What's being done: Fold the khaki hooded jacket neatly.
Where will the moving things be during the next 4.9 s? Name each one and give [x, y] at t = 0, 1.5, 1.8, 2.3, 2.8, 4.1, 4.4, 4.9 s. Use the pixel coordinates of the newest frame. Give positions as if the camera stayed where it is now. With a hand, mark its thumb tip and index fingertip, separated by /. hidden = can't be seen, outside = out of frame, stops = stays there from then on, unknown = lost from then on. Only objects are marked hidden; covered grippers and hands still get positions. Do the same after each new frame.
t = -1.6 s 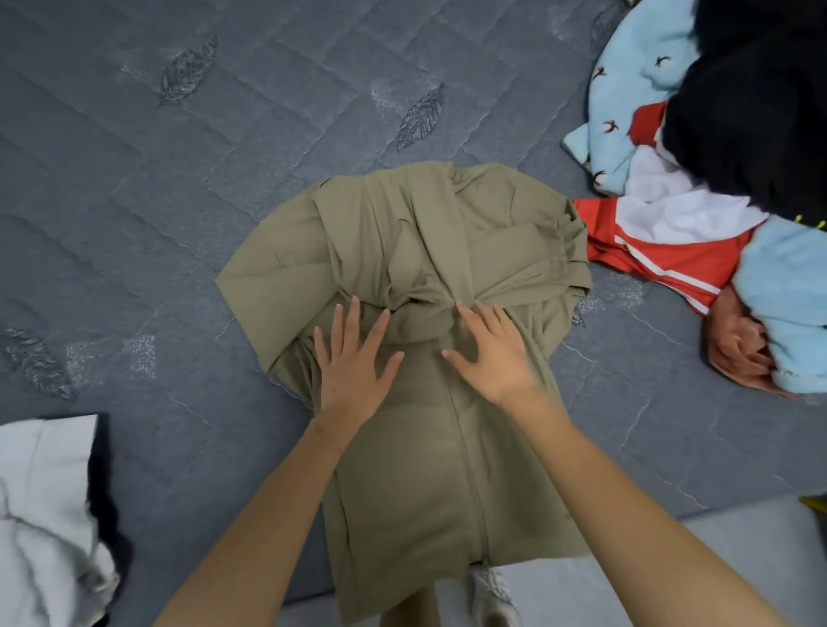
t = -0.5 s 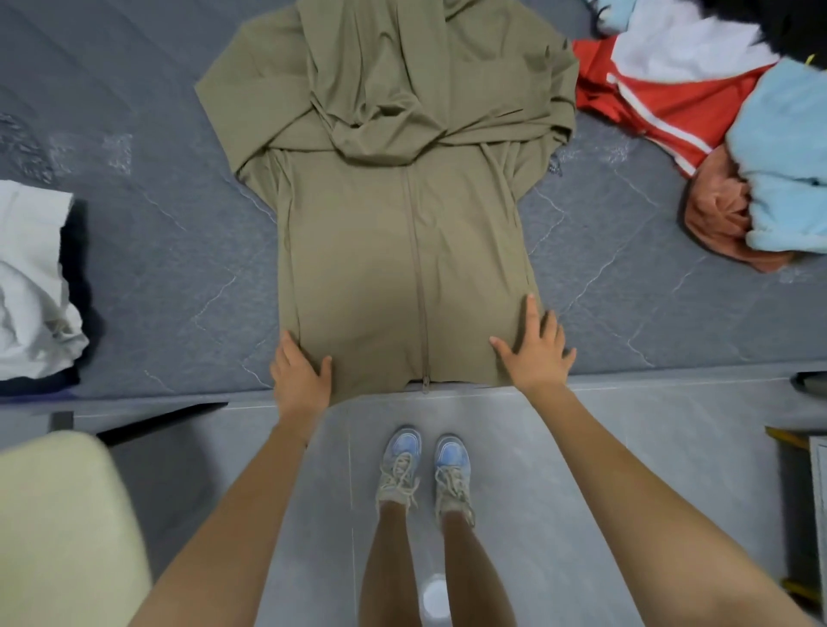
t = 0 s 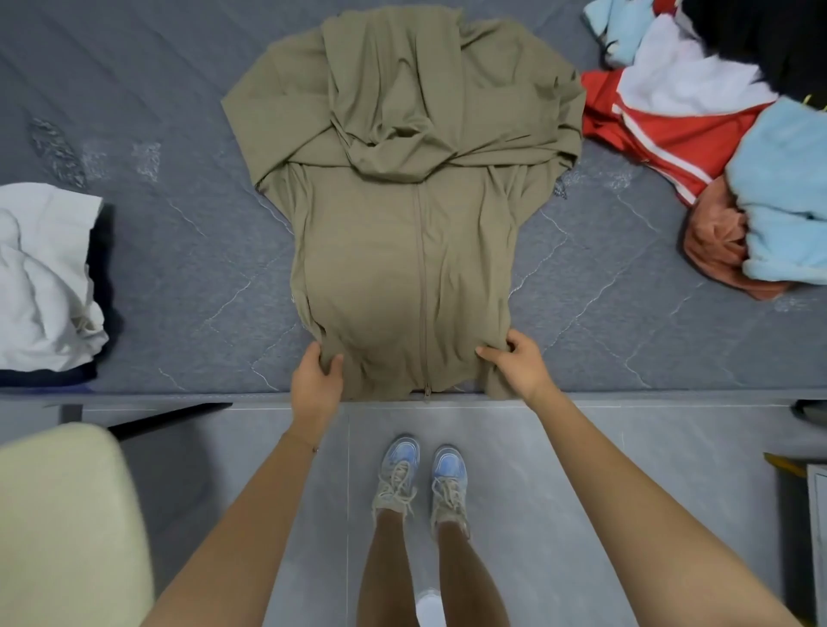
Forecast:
khaki hooded jacket: [403, 200] [400, 87] [400, 106] [402, 95] [409, 111] [403, 96] [388, 100] [314, 54]
left hand: [338, 355]/[338, 358] [375, 66]/[363, 25] [320, 84]/[306, 57] [384, 43]/[396, 13] [373, 33]/[368, 10] [444, 138]/[436, 110] [429, 140]/[413, 98] [236, 27]/[278, 43]
right hand: [481, 352]/[483, 338] [441, 33]/[465, 18] [479, 93]/[494, 59] [446, 40]/[459, 19] [502, 33]/[526, 21] [493, 98]/[521, 97] [483, 95]/[492, 80] [266, 26]/[276, 7]

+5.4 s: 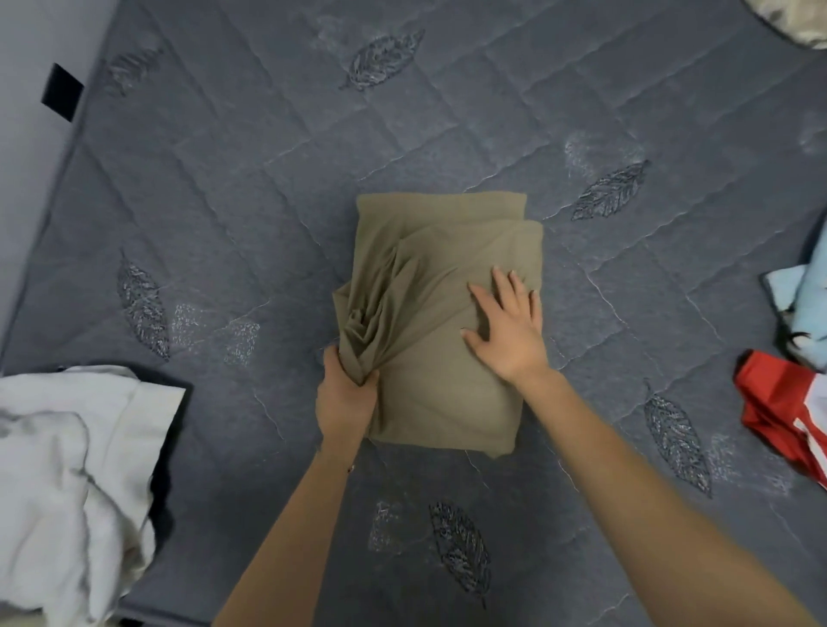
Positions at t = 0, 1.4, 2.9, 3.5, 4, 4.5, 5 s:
khaki hooded jacket: [439, 323] [482, 368] [395, 423] [170, 433] [70, 449] [117, 453] [88, 462]
left hand: [375, 367]/[345, 340] [384, 392]/[388, 372] [300, 492]/[240, 447] outside outside outside outside
right hand: [465, 329]/[475, 279] [526, 431]/[532, 416] [447, 473]/[455, 462] [19, 544]/[44, 531] outside [25, 497]/[72, 483] outside/[86, 458]

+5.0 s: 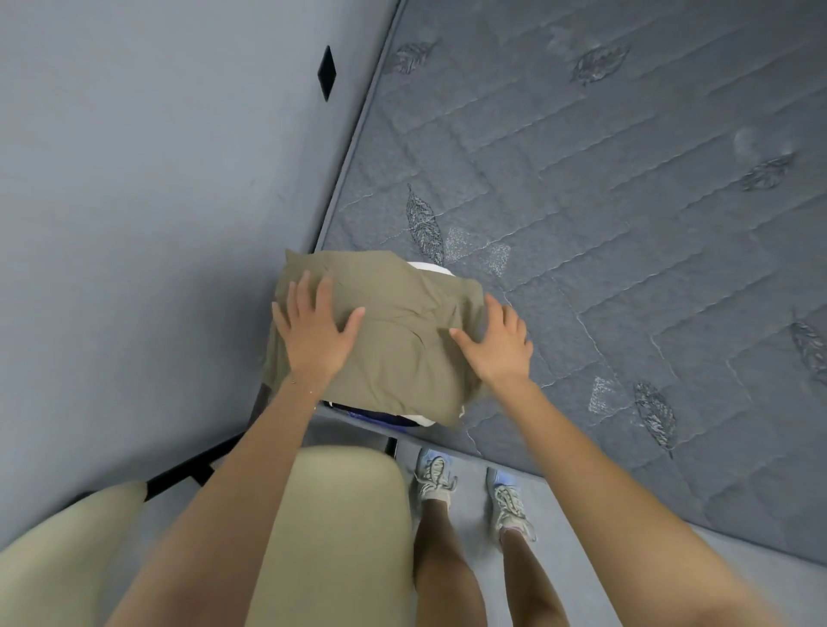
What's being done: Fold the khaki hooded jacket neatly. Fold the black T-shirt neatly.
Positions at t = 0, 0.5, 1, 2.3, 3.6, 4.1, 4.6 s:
khaki hooded jacket: [381, 336] [332, 305] stops
left hand: [357, 309]/[323, 278] [648, 341]/[626, 274] outside outside outside outside outside
right hand: [453, 327]/[493, 295] [708, 385]/[758, 325] outside outside outside outside outside

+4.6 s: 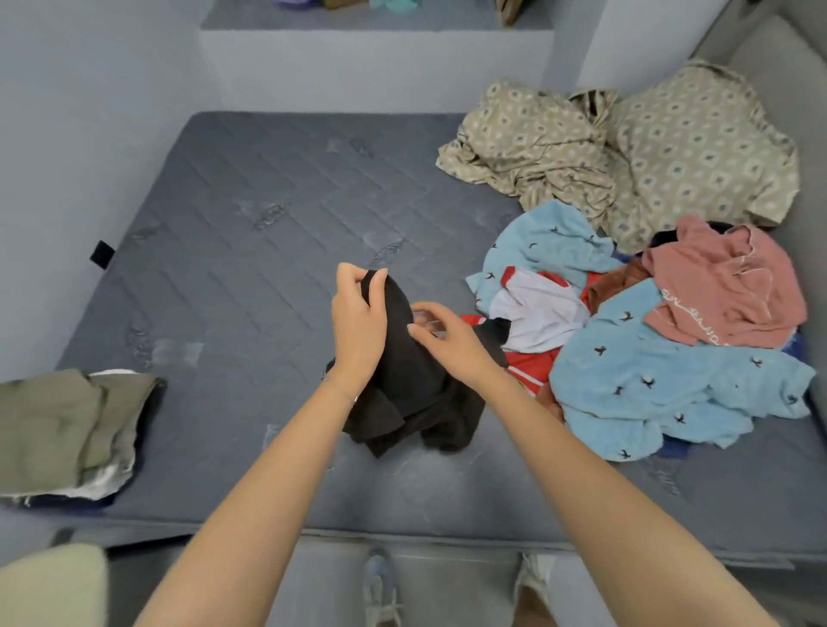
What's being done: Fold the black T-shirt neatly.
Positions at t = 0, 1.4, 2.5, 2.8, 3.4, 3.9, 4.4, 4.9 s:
black shorts with yellow print: [411, 381] [231, 331] [287, 397] [287, 406] [282, 415] [276, 421] [257, 393] [234, 340]
left hand: [378, 272]/[368, 290] [183, 267]/[170, 277] [255, 371]/[256, 370] [249, 376]/[239, 372] [246, 399]/[239, 382] [239, 398]/[231, 392] [199, 346]/[197, 357] [156, 266]/[131, 272]
right hand: [407, 327]/[405, 316] [231, 294]/[244, 313] [301, 350]/[316, 344] [310, 370]/[333, 353] [324, 385]/[332, 376] [322, 391]/[344, 387] [320, 359]/[336, 367] [308, 289]/[323, 296]

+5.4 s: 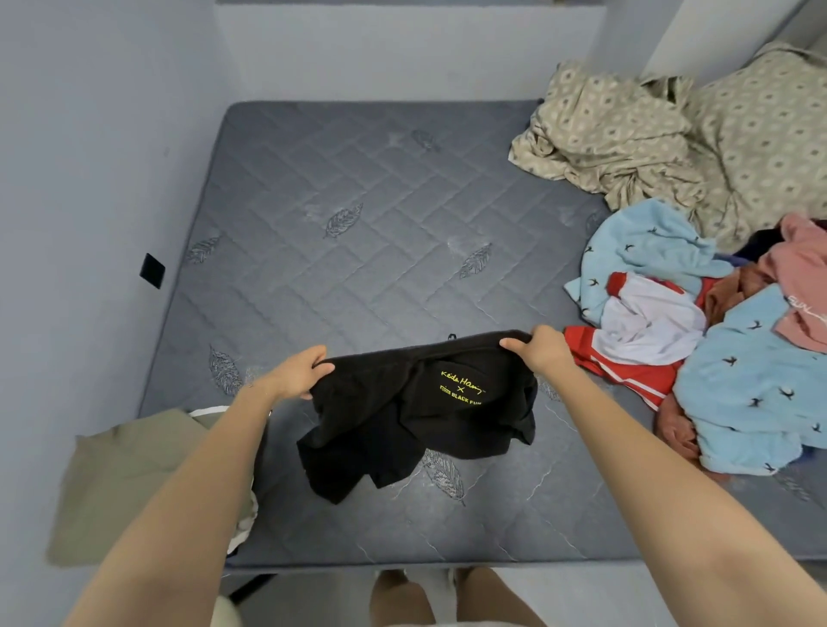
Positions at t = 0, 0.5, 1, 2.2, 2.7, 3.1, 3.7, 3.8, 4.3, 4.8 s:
black shorts with yellow print: [413, 403] [413, 403] [435, 340] [406, 329] [412, 335] [426, 340] [438, 359] [430, 349] [418, 343] [461, 399]
left hand: [330, 363]/[317, 368] [330, 380]/[329, 386] [346, 263]/[359, 269] [319, 252]/[304, 248] [347, 273]/[347, 278] [426, 302]/[423, 282] [444, 349]/[456, 330] [400, 302]/[415, 308] [401, 280]/[406, 276] [465, 303]/[462, 290]
right hand: [501, 339]/[528, 353] [510, 339]/[528, 337] [504, 269]/[511, 270] [504, 314]/[514, 318] [478, 314]/[489, 321] [436, 289]/[435, 293] [443, 310]/[439, 315] [440, 305]/[439, 301] [442, 317]/[427, 305] [510, 355]/[508, 331]

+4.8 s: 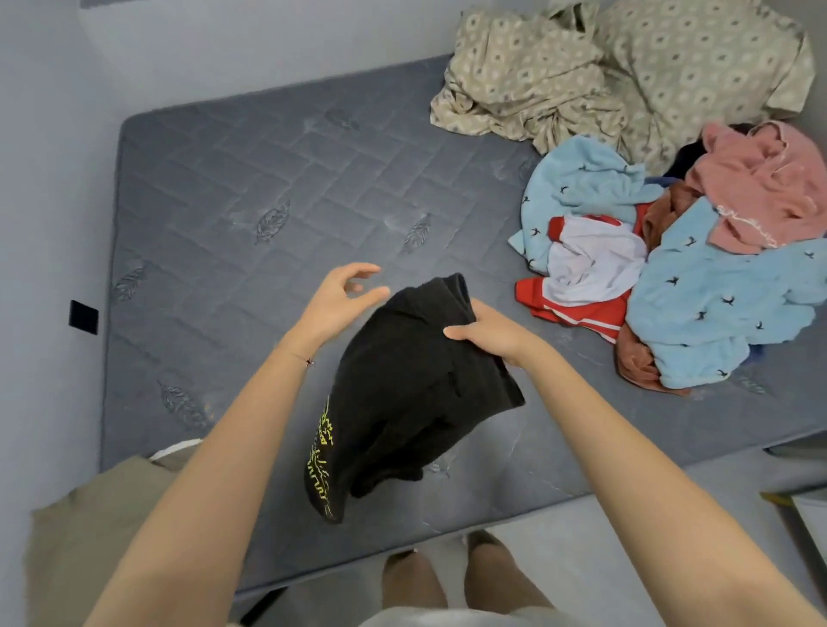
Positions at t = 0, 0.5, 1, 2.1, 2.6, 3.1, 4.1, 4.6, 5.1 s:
black shorts with yellow print: [403, 385] [454, 404] [437, 412] [397, 384] [401, 376] [400, 385] [401, 382] [382, 379] [389, 381]
left hand: [384, 289]/[381, 275] [399, 406]/[380, 399] [413, 429]/[397, 431] [312, 395]/[307, 395] [363, 391]/[368, 377] [339, 408]/[319, 388] [306, 380]/[287, 386] [290, 392]/[294, 397] [290, 368]/[288, 372]
right hand: [441, 331]/[438, 305] [506, 368]/[515, 352] [475, 391]/[480, 379] [427, 385]/[436, 355] [354, 359]/[363, 362] [417, 355]/[414, 360] [347, 369]/[339, 354] [357, 333]/[364, 327] [365, 335]/[366, 332]

